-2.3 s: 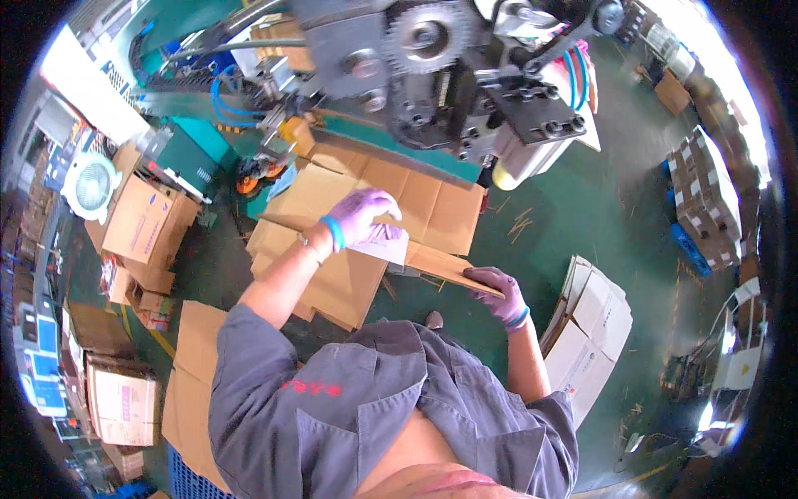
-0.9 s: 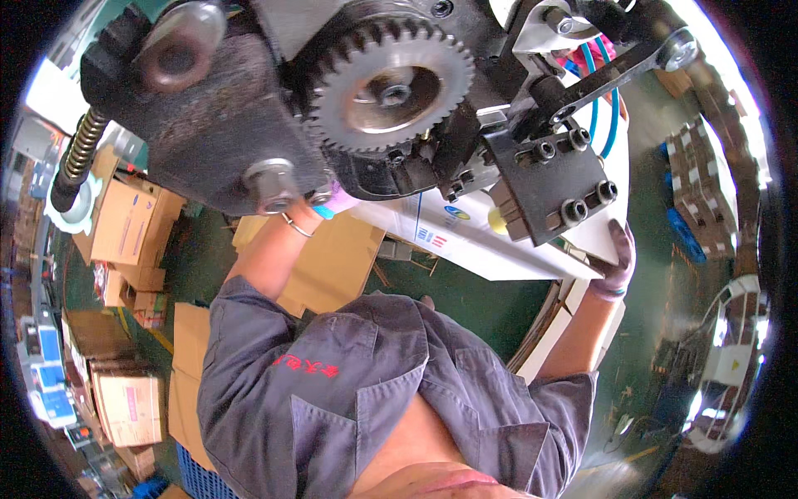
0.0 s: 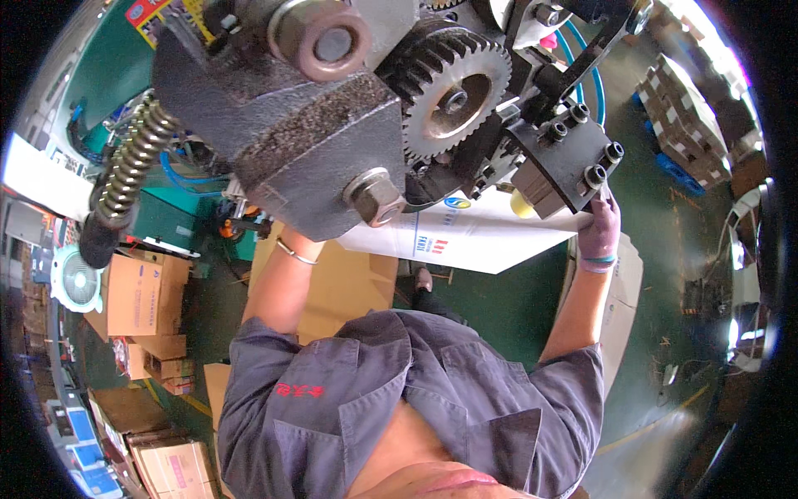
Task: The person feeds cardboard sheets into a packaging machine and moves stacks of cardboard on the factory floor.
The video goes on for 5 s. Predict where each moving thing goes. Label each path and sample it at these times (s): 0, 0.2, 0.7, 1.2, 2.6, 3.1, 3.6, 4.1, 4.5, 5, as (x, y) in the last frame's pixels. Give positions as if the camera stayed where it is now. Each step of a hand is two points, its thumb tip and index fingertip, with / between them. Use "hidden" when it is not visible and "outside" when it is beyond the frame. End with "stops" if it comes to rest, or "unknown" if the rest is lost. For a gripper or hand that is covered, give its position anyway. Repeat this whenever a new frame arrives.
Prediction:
white printed cardboard carton blank: (468, 235) (458, 232) (480, 227) (555, 271) (646, 265) (452, 352) (481, 261) (599, 206) (573, 227) (477, 235)
left hand: (367, 182)/(367, 151) (370, 179)/(367, 147) (366, 234)/(340, 215) (541, 262)/(541, 245) (536, 277)/(538, 264) (442, 353)/(466, 339) (410, 251)/(420, 208) (406, 196)/(394, 172) (372, 196)/(357, 165) (368, 183)/(362, 156)
right hand: (587, 197)/(588, 172) (587, 188)/(583, 172) (651, 206)/(642, 188) (612, 308)/(616, 301) (681, 255)/(685, 243) (479, 294)/(464, 274) (565, 288)/(566, 265) (638, 183)/(584, 194) (605, 157)/(588, 152) (602, 171)/(587, 161)

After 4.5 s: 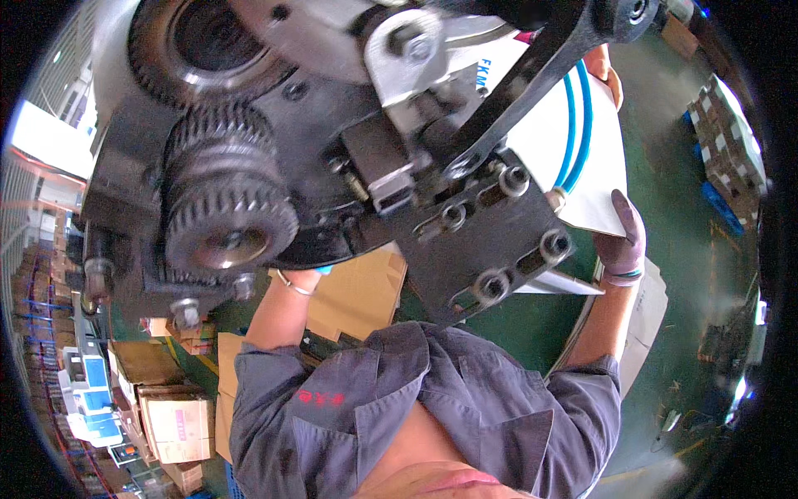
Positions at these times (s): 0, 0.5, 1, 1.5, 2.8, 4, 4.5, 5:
white printed cardboard carton blank: (555, 282) (472, 257) (461, 251) (443, 246) (638, 350) (613, 331) stops
white printed cardboard carton blank: (349, 297) (349, 297) (349, 297) (349, 297) (349, 297) (305, 275) (278, 291) (360, 317)
left hand: (350, 215)/(340, 183) (359, 196)/(355, 169) (374, 191)/(371, 156) (364, 188)/(361, 165) (570, 375)/(575, 345) (365, 338)/(367, 345) (329, 347)/(319, 332) (362, 287)/(349, 267)
right hand: (623, 198)/(607, 188) (620, 212)/(606, 196) (595, 250)/(596, 220) (593, 242)/(594, 217) (566, 391)/(578, 384) (405, 347)/(403, 326) (426, 314)/(426, 292) (466, 331)/(468, 310)

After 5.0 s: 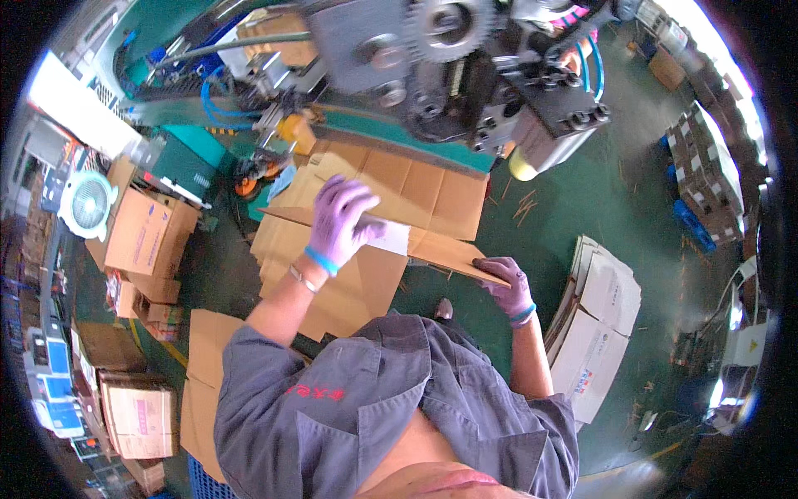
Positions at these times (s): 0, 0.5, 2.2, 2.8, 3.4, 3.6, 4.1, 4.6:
white printed cardboard carton blank: (399, 240) (561, 190) (481, 195) (524, 210) (603, 261) (612, 294) (656, 285) (642, 193)
left hand: (384, 229)/(375, 206) (398, 185)/(395, 156) (376, 138)/(379, 119) (401, 190)/(392, 162) (474, 220)/(471, 219) (571, 283)/(569, 271) (574, 337)/(575, 337) (607, 164)/(598, 172)
right hand: (479, 285)/(479, 264) (598, 227)/(574, 223) (598, 176)/(589, 162) (638, 213)/(636, 200) (614, 310)/(618, 302) (602, 312)/(607, 304) (583, 243)/(585, 248) (595, 256)/(603, 234)

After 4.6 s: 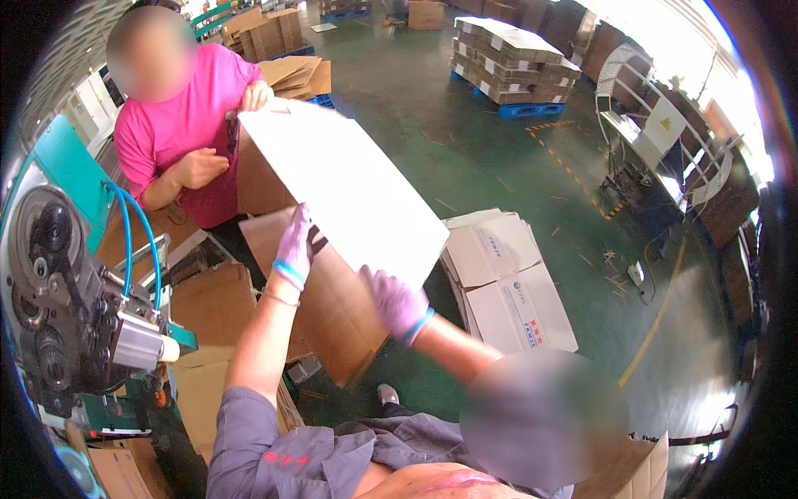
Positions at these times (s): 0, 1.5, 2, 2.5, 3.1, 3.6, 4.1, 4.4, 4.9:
white printed cardboard carton blank: (355, 206) (255, 338) (315, 323) (276, 344) (268, 342) (259, 340) (272, 331) (357, 329) (519, 289)
left hand: (309, 212)/(321, 219) (184, 372)/(160, 345) (164, 365)/(146, 346) (162, 358)/(143, 338) (160, 345)/(154, 326) (159, 342)/(149, 328) (191, 365)/(183, 360) (272, 371)/(251, 367) (374, 397)/(357, 382)
right hand: (379, 291)/(371, 266) (308, 330)/(299, 315) (266, 219)/(264, 208) (293, 233)/(283, 230) (263, 280)/(259, 258) (279, 270)/(269, 254) (332, 308)/(335, 292) (487, 282)/(478, 274) (514, 331)/(515, 322)

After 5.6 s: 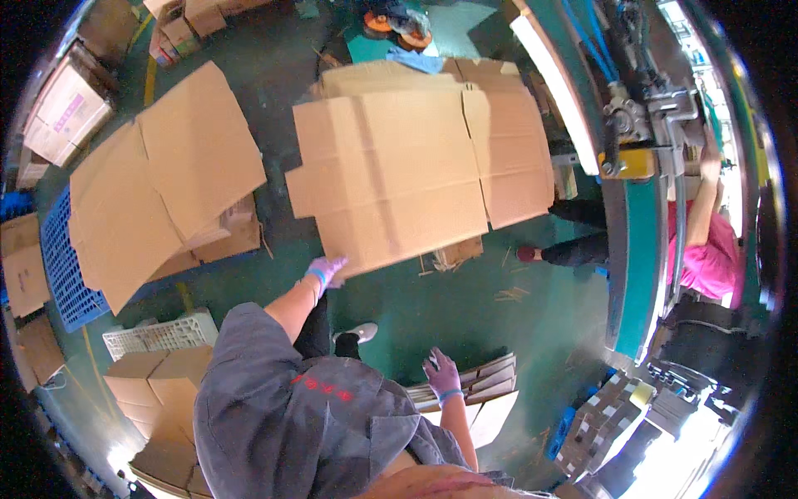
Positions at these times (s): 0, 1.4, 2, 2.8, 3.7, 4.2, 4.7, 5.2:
white printed cardboard carton blank: (418, 168) (626, 397) (560, 384) (604, 368) (600, 342) (600, 380) (575, 404) (573, 495)
left hand: (346, 259)/(345, 265) (586, 288)/(616, 275) (596, 220)/(612, 194) (609, 218)/(629, 204) (635, 248)/(662, 224) (551, 265)/(580, 242) (533, 259)/(537, 246) (515, 451)/(524, 449)
right hand: (427, 364)/(436, 349) (573, 418)/(573, 404) (654, 379)/(649, 347) (612, 435)/(621, 411) (619, 409)/(625, 397) (603, 439)/(607, 432) (564, 447)/(570, 434) (507, 442)/(512, 436)

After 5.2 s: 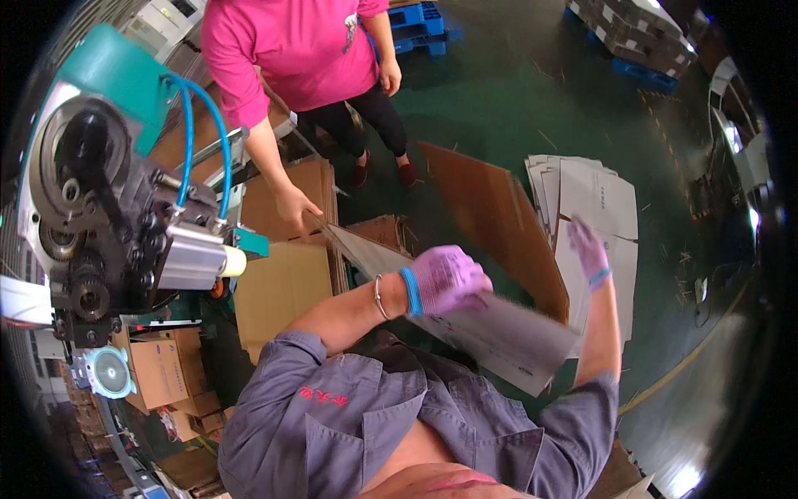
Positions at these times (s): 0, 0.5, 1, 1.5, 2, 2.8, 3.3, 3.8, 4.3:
white printed cardboard carton blank: (480, 312) (517, 266) (451, 178) (315, 349) (289, 310) (358, 249) (305, 271) (289, 272) (282, 274)
left hand: (479, 308)/(485, 292) (494, 286)/(502, 257) (382, 227)/(385, 223) (263, 381)/(243, 384) (271, 325)/(252, 299) (216, 271)/(200, 255) (219, 261)/(207, 245) (222, 247)/(216, 225) (222, 249)/(217, 229)
right hand: (572, 234)/(570, 221) (536, 155)/(540, 152) (542, 211)/(552, 186) (372, 284)/(382, 275) (364, 305)/(355, 276) (385, 112)/(375, 112) (413, 128)/(392, 125) (408, 191)/(377, 164) (383, 187)/(363, 167)

